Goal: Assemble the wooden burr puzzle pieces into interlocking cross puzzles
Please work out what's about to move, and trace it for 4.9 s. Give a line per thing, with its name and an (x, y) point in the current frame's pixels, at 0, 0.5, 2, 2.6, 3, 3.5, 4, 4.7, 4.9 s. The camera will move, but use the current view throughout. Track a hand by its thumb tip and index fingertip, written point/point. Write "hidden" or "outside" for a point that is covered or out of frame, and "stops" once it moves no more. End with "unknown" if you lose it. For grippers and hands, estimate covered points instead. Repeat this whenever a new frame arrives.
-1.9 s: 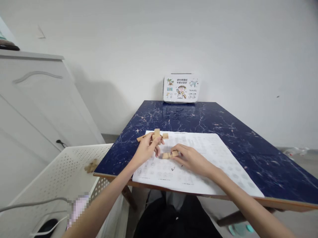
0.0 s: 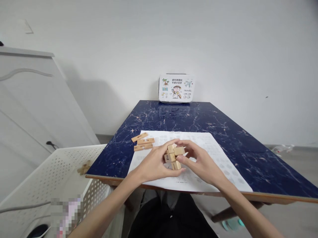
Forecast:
chunky wooden burr puzzle: (173, 157) (171, 159) (211, 135) stops
flat slotted wooden puzzle piece: (140, 138) (140, 138) (164, 149) (163, 150) (161, 141) (159, 142) (158, 137) (169, 144) (169, 144)
flat slotted wooden puzzle piece: (143, 147) (143, 147) (167, 160) (172, 167) (168, 149) (165, 147) (165, 144) (163, 140) (164, 140)
flat notched wooden puzzle piece: (146, 141) (146, 141) (166, 154) (168, 158) stops
left hand: (185, 172)/(181, 140) (175, 168)/(177, 146) (170, 163)/(167, 147) (162, 153)/(158, 155) (158, 144)/(161, 145) (158, 151)/(160, 140) (155, 149)/(160, 136) (160, 153)/(165, 146) (161, 153)/(165, 147)
right hand: (177, 155)/(176, 147) (175, 155)/(184, 166) (174, 164)/(170, 156) (174, 170)/(179, 170) (174, 151)/(178, 163) (168, 146)/(171, 156) (166, 146)/(167, 159) (166, 146)/(165, 158) (166, 147)/(163, 160)

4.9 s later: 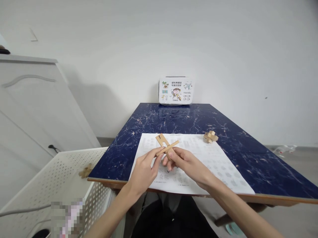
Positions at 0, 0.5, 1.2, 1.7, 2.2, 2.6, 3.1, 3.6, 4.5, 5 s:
flat slotted wooden puzzle piece: (169, 147) (152, 148) (154, 155) (157, 154) (161, 154) (164, 154) (166, 155) (168, 155) (170, 154) (171, 153)
flat slotted wooden puzzle piece: (164, 143) (153, 149) (157, 149) hidden hidden hidden hidden hidden hidden hidden
flat notched wooden puzzle piece: (168, 160) (168, 160) (172, 153) (168, 150) (169, 149) (165, 146) (163, 146) (168, 148) (169, 154) (170, 155)
left hand: (162, 156)/(166, 150) (151, 147)/(155, 147) (158, 159)/(156, 149) (159, 159)/(159, 145) (160, 157)/(162, 156) (162, 157)/(168, 156) (163, 157)/(169, 157) (164, 159)/(169, 157) (164, 161)/(164, 161) (162, 162)/(163, 158)
right hand: (167, 150)/(164, 162) (172, 154)/(170, 153) (176, 154)/(176, 155) (172, 151)/(169, 149) (171, 155)/(170, 154) (176, 148)/(169, 149) (175, 155)/(163, 144) (172, 161)/(165, 143) (172, 157)/(180, 162) (170, 158)/(178, 165)

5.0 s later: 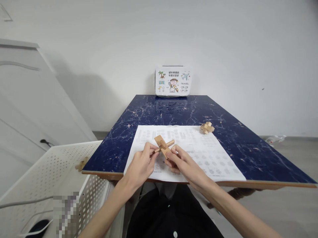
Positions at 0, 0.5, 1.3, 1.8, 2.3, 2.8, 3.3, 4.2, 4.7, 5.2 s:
flat slotted wooden puzzle piece: (166, 145) (163, 149) (161, 148) (161, 145) (162, 147) (190, 143) (216, 136) stops
flat notched wooden puzzle piece: (163, 147) (162, 155) (158, 149) (160, 145) (162, 147) (189, 142) (218, 137) stops
left hand: (157, 154)/(158, 150) (159, 163)/(162, 146) (158, 165)/(155, 140) (164, 160)/(166, 134) (166, 163)/(167, 136) (160, 161)/(158, 135) (139, 150)/(138, 140) (140, 154)/(140, 144) (126, 146)/(128, 143) (124, 145)/(125, 142)
right hand: (165, 150)/(173, 157) (166, 158)/(173, 162) (166, 151)/(171, 162) (165, 147)/(173, 156) (169, 145)/(172, 155) (200, 139)/(199, 149) (218, 144)/(228, 143) (204, 148)/(206, 154) stops

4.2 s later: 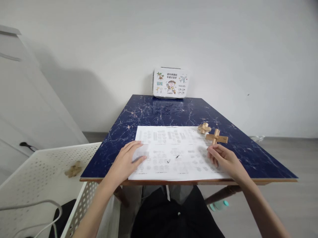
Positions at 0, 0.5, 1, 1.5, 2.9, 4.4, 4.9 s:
chunky wooden burr puzzle: (204, 128) (204, 128) (204, 128) (204, 128) (204, 128) (203, 125) (186, 129)
left hand: (145, 156)/(144, 146) (131, 148)/(133, 145) (129, 147)/(130, 144) (127, 145)/(127, 142) (128, 143)/(127, 140) (131, 143)/(129, 141) (134, 142)/(131, 139)
right hand: (209, 149)/(209, 154) (210, 149)/(210, 154) (211, 149)/(210, 154) (212, 149)/(211, 153) (212, 147)/(210, 152) (203, 127)/(201, 122) (189, 131)/(186, 123)

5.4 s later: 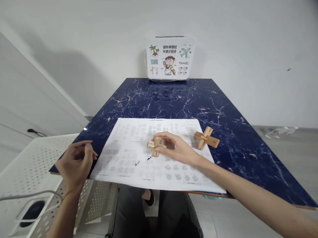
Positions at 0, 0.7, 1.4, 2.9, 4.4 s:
chunky wooden burr puzzle: (156, 146) (155, 147) (150, 147) (148, 152) (149, 151)
left hand: (92, 145)/(92, 141) (146, 152)/(146, 141) (147, 153)/(147, 143) (153, 166)/(148, 149) (153, 165)/(149, 144)
right hand: (156, 151)/(154, 139) (156, 155)/(155, 138) (156, 149)/(153, 141) (153, 155)/(152, 146) (154, 154)/(150, 150)

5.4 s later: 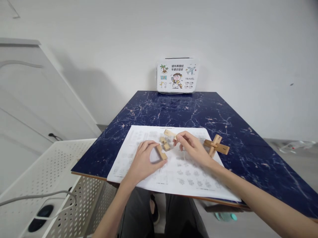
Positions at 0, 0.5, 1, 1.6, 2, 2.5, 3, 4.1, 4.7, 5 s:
chunky wooden burr puzzle: (165, 143) (165, 143) (165, 143) (153, 140) (132, 133) (131, 133) hidden (133, 134) stops
flat slotted wooden puzzle piece: (215, 145) (215, 145) (215, 145) (215, 145) (215, 145) (215, 145) (212, 143) (188, 163) stops
flat notched wooden puzzle piece: (217, 147) (217, 147) (217, 147) (217, 147) (217, 147) (217, 147) (213, 143) (186, 162) stops
left hand: (165, 161)/(161, 147) (161, 155)/(159, 140) (171, 154)/(167, 133) (160, 147)/(156, 137) (141, 136)/(133, 129) (139, 134)/(130, 130) (148, 134)/(144, 126) (195, 185)/(191, 154) (195, 184)/(189, 153) (193, 184)/(188, 153)
right hand: (177, 137)/(175, 141) (178, 135)/(177, 141) (174, 142)/(169, 135) (175, 144)/(170, 143) (202, 168)/(194, 162) (240, 162)/(233, 157) (221, 143)/(225, 155) (200, 160)/(199, 166) stops

